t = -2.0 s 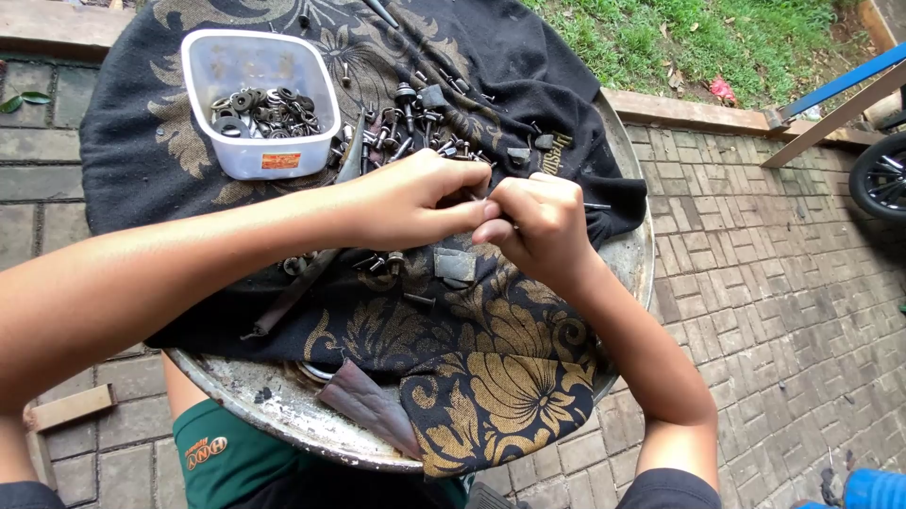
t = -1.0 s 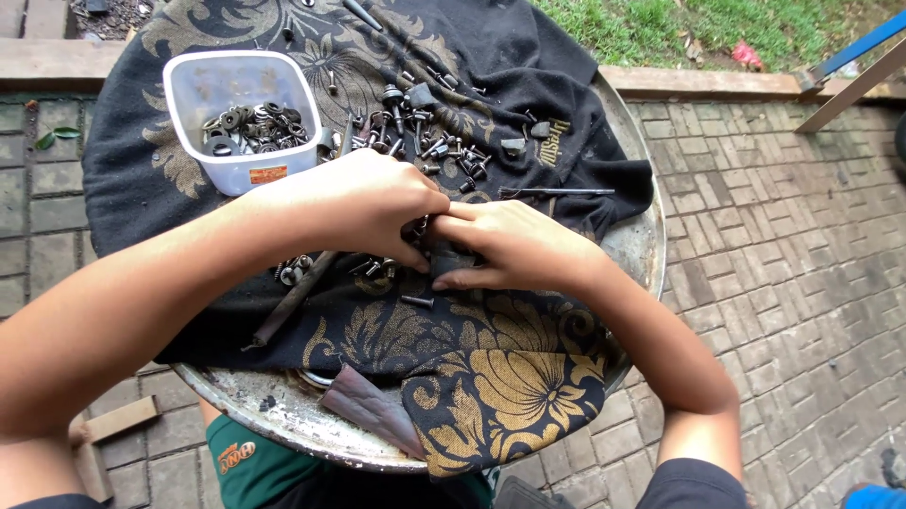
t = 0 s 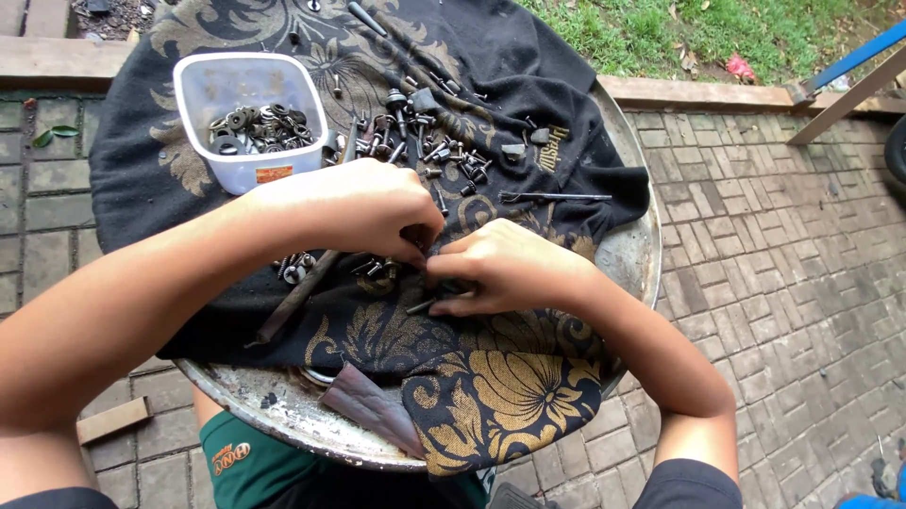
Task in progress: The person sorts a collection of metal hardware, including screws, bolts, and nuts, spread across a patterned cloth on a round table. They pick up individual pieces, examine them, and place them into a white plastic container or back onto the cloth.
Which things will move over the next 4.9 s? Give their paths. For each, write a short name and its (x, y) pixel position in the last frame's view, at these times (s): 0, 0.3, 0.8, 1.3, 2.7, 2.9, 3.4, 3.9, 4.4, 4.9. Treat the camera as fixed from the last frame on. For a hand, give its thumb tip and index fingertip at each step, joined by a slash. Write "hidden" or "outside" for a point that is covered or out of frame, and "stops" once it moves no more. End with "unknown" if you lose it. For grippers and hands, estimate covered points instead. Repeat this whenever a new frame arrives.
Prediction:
thin metal-handled brush: (555, 197) (555, 197) (555, 197) (555, 197) (555, 197) (555, 197) (555, 197) (546, 204) (530, 116) (529, 120)
plain steel bolt: (420, 305) (429, 292) (443, 208) (457, 175) hidden hidden hidden hidden hidden hidden
left hand: (420, 263)/(413, 246) (424, 261)/(421, 247) (435, 213)/(442, 189) (432, 216)/(449, 211) (456, 190)/(452, 153) (458, 180)/(457, 134) (456, 191)/(464, 143) (452, 191)/(455, 142) (460, 201)/(458, 144) (457, 204)/(453, 154)
right hand: (434, 308)/(435, 285) (437, 291)/(423, 279) (448, 214)/(454, 214) (461, 176)/(451, 169) (512, 256)/(505, 170) (511, 283)/(501, 198) (532, 230)/(549, 176) (557, 211)/(558, 199) (509, 137)/(522, 131) (505, 154)/(514, 146)

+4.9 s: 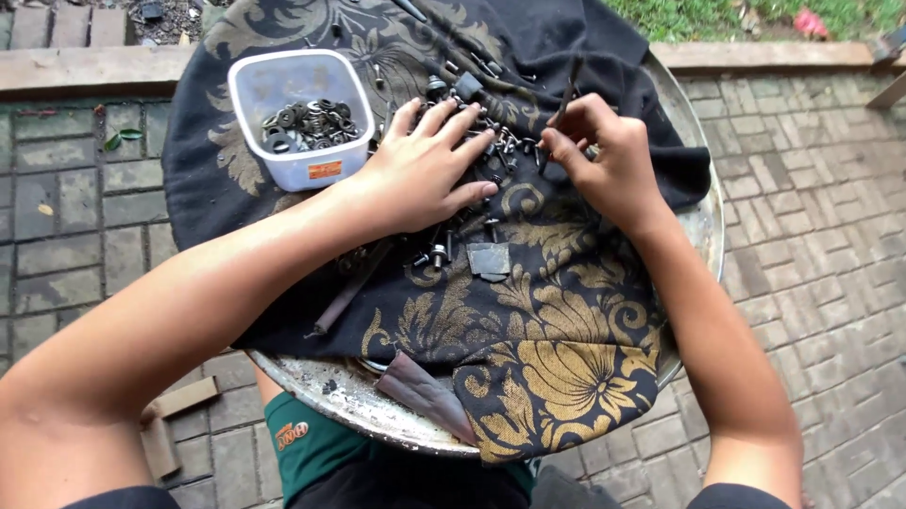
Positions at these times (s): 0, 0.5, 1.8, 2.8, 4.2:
thin metal-handled brush: (566, 96) (583, 105) (541, 120) (517, 126) (517, 126)
left hand: (493, 188)/(487, 136) (511, 182)/(516, 143) (495, 182)/(493, 163) (496, 197)/(475, 172) (467, 183)/(461, 177)
right hand: (541, 134)/(551, 124) (543, 137)/(547, 150) (545, 143)/(551, 118) (624, 103)/(660, 65) (552, 161)/(570, 153)

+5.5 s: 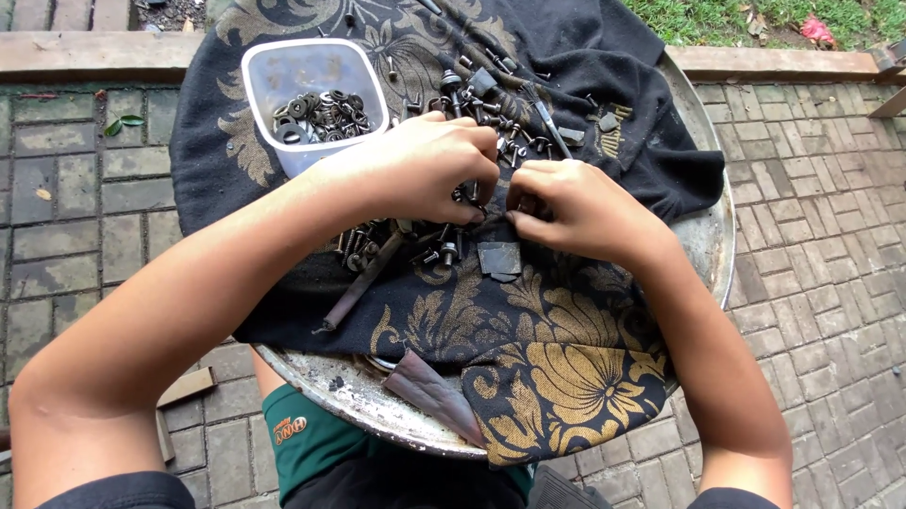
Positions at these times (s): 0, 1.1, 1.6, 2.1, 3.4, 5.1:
screw with wide silver washer: hidden (520, 187) (521, 177) (545, 163) (533, 181) (516, 194)
left hand: (474, 216)/(473, 200) (493, 193)/(479, 186) (520, 169)/(523, 164) (473, 158)/(471, 161) (493, 171)/(471, 166) unknown
right hand: (512, 220)/(515, 205) (519, 193)/(521, 181) (526, 183)/(543, 174) (548, 170)/(558, 162) (535, 167)/(543, 181) (589, 154)/(575, 140)

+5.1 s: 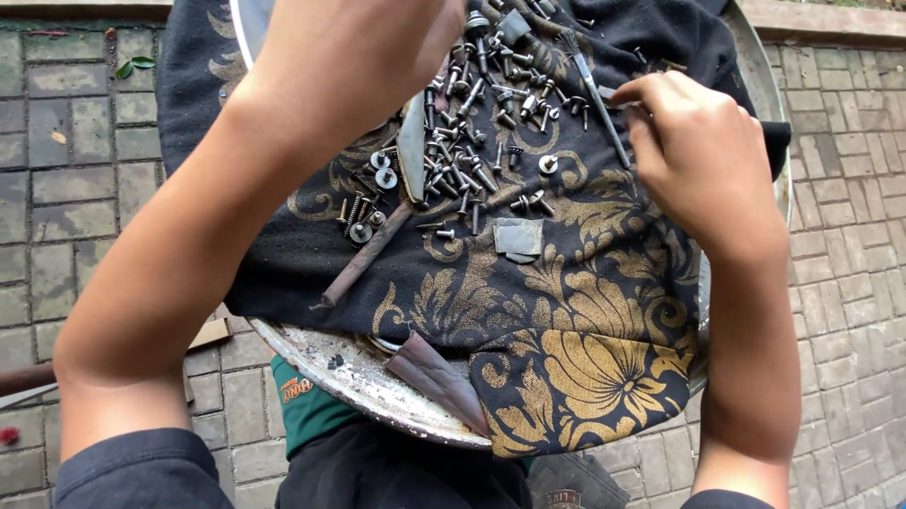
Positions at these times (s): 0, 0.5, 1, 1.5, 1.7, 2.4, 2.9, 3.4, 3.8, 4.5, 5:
short bolt with round flanged head: (538, 201) (538, 201) (538, 201) (538, 201) (538, 201) (538, 201) (558, 200) (520, 227) (519, 226) (515, 238) (495, 238)
right hand: (635, 119)/(618, 101) (576, 148)/(561, 129) (581, 128)/(571, 100) (541, 162)/(535, 53) (557, 126)/(536, 72) (537, 135)/(546, 127) (558, 213)/(545, 195) (528, 244)/(528, 218) (523, 246)/(538, 227) (509, 251)/(518, 226) (506, 246)/(510, 223)

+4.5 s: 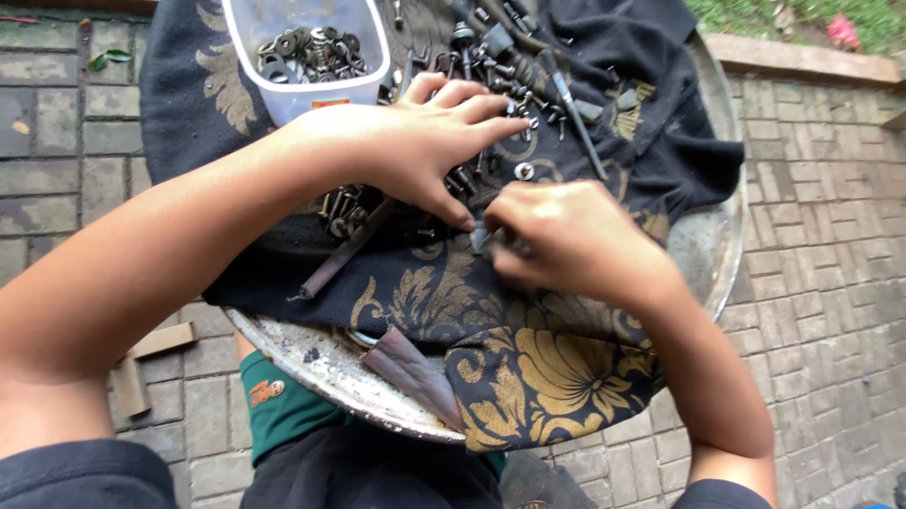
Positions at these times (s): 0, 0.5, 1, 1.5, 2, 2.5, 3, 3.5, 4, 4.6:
short bolt with round flanged head: (495, 240) (477, 239) (496, 252) (496, 256) (491, 259) (501, 256) (499, 245) (501, 251) (489, 257) (504, 229)
left hand: (461, 228)/(523, 122) (468, 222)/(521, 122) (471, 223)/(525, 117) (479, 228)/(523, 116) (479, 228)/(523, 118) (484, 233)/(521, 119) (483, 233)/(520, 120) (482, 234)/(514, 118) (476, 236)/(515, 122) (484, 237)/(510, 128)
right hand: (490, 251)/(500, 228) (487, 245)/(492, 224) (494, 252)/(510, 234) (513, 258)/(502, 247) (500, 261)/(494, 249) (509, 258)/(510, 247) (506, 263)/(506, 249) (505, 253)/(511, 243) (501, 254)/(511, 244) (505, 243)/(522, 220)

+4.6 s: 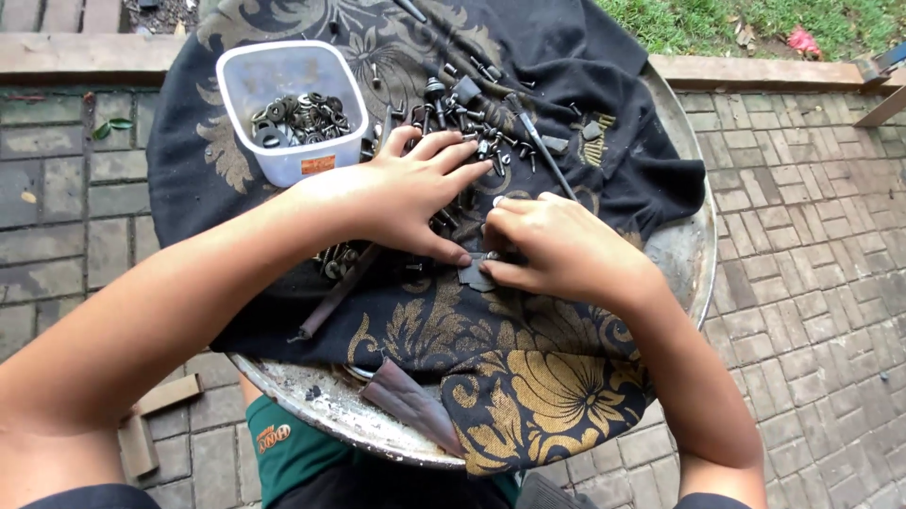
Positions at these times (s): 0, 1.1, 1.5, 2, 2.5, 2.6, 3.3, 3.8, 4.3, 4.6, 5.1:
short bolt with round flanged head: (488, 257) (486, 266) (481, 267) (484, 260) (500, 242) (492, 248) (492, 255) (497, 263) (497, 261) stops
left hand: (469, 267)/(484, 165) (476, 270)/(485, 176) (475, 268)/(487, 186) (472, 260)/(493, 187) (469, 253)/(481, 197) (469, 251)/(480, 192) (480, 266)/(475, 198) (474, 266)/(472, 192) (480, 270)/(486, 200) stops
right hand: (488, 271)/(502, 248) (500, 277)/(493, 255) (496, 276)/(492, 256) (488, 269)/(499, 253) (506, 254)/(516, 242) (501, 256)/(513, 246) (511, 278)/(509, 256) (513, 277)/(505, 258) (514, 280)/(506, 258) (515, 274)/(510, 260) (502, 275)/(495, 258)

